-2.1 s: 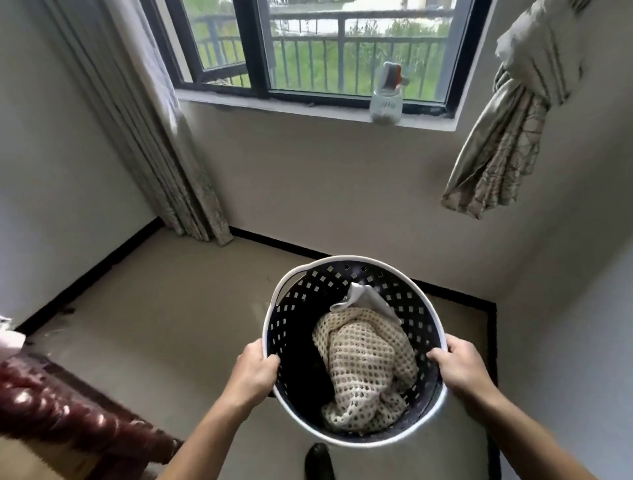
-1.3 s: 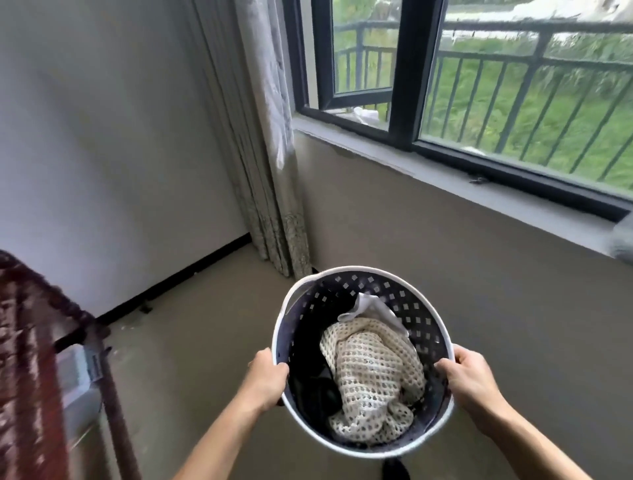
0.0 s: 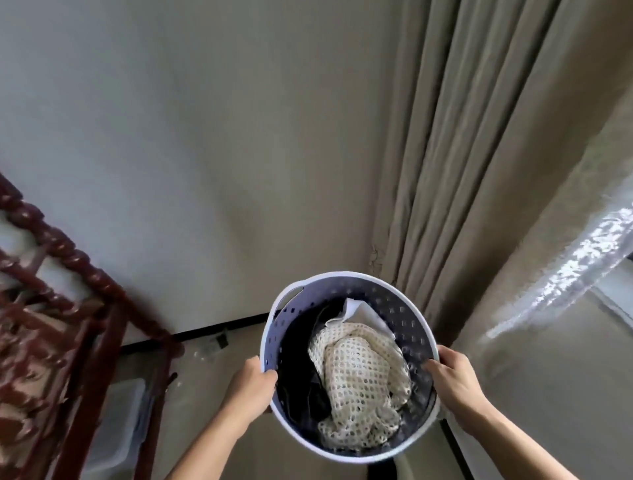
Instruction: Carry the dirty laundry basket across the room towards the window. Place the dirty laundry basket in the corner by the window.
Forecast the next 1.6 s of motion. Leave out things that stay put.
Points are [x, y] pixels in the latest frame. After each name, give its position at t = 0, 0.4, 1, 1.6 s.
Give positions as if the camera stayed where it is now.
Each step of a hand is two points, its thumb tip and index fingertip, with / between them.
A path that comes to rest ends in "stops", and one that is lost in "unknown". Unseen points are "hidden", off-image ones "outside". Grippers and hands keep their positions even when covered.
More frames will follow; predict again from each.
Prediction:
round perforated laundry basket with clothes: [351, 367] [317, 281] [283, 290] [316, 318]
left hand: [268, 377]/[281, 374] [257, 302]/[266, 305] [243, 287]/[249, 289] [287, 319]/[290, 320]
right hand: [423, 366]/[413, 365] [368, 271]/[360, 270] [315, 293]/[313, 292] [340, 323]/[342, 322]

